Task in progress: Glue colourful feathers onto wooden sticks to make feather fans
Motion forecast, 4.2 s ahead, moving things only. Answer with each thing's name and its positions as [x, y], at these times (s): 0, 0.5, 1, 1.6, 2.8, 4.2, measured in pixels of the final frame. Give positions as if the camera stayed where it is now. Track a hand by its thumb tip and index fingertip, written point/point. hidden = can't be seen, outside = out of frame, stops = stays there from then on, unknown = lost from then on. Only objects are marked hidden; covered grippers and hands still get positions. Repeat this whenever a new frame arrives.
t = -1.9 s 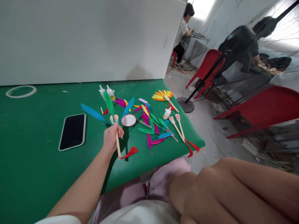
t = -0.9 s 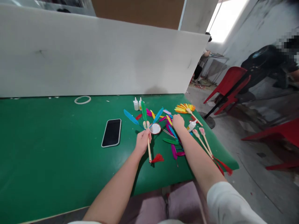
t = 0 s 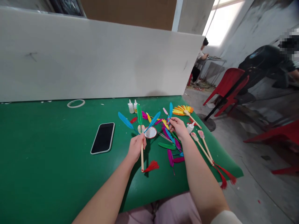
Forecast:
wooden fan stick with blue feathers and red tassel: [142, 149] [142, 150] [147, 155] [149, 159] [148, 153] [131, 190]
green feather: [140, 115] [140, 115] [153, 115] [158, 118] [144, 116] [121, 130]
blue feather: [171, 110] [175, 109] [161, 117] [154, 121] [163, 119] [161, 134]
left hand: [144, 132]/[144, 145] [145, 132]/[144, 144] [152, 139]/[148, 151] [155, 143]/[149, 153] [150, 138]/[150, 150] [135, 163]/[138, 185]
right hand: [169, 120]/[169, 120] [168, 116]/[165, 118] [154, 127]/[154, 128] [152, 129]/[155, 134] [156, 125]/[158, 129] [163, 138]/[165, 140]

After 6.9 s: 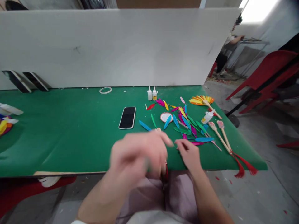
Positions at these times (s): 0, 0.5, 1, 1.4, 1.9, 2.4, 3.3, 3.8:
green feather: [154, 121] [153, 119] [156, 119] [164, 145] [162, 143] stops
white glue bottle with yellow label: [208, 117] [209, 116] [183, 105] [175, 108] [172, 114] [173, 111] [167, 121] [166, 122]
left hand: [150, 138]/[155, 135] [156, 120]/[151, 109] [158, 116]/[158, 115] [162, 145]/[167, 142] [162, 141]/[167, 139] [162, 139]/[167, 137] stops
right hand: [179, 140]/[177, 144] [201, 118]/[207, 117] [177, 106]/[177, 104] [176, 108]/[177, 107] [172, 109]/[173, 112] [179, 107]/[174, 108] [169, 111]/[167, 116] [168, 112]/[166, 117]

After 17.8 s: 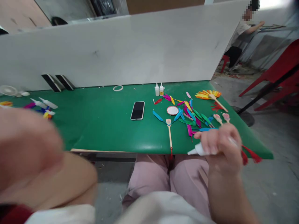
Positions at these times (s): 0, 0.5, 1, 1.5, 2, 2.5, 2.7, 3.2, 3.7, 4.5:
green feather: hidden [177, 115] [162, 132] [163, 134] [161, 133] [161, 132] stops
white glue bottle with yellow label: [204, 148] [196, 120] [191, 103] [184, 103] [181, 104] [177, 103] [177, 103] [181, 105] [179, 105] [174, 103]

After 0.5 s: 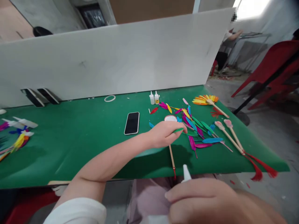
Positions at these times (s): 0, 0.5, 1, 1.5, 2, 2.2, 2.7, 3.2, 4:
green feather: [178, 131] [163, 150] [164, 153] [162, 151] [161, 150] stops
white glue bottle with yellow label: [206, 142] [195, 117] [184, 114] [181, 115] [176, 115] [177, 115] [181, 116] [179, 117] [173, 115]
left hand: [180, 131]/[186, 135] [171, 144]/[176, 138] [175, 149]/[178, 141] [172, 145]/[175, 140] [168, 143]/[175, 141] [167, 144]/[173, 140] [167, 141]/[172, 139] stops

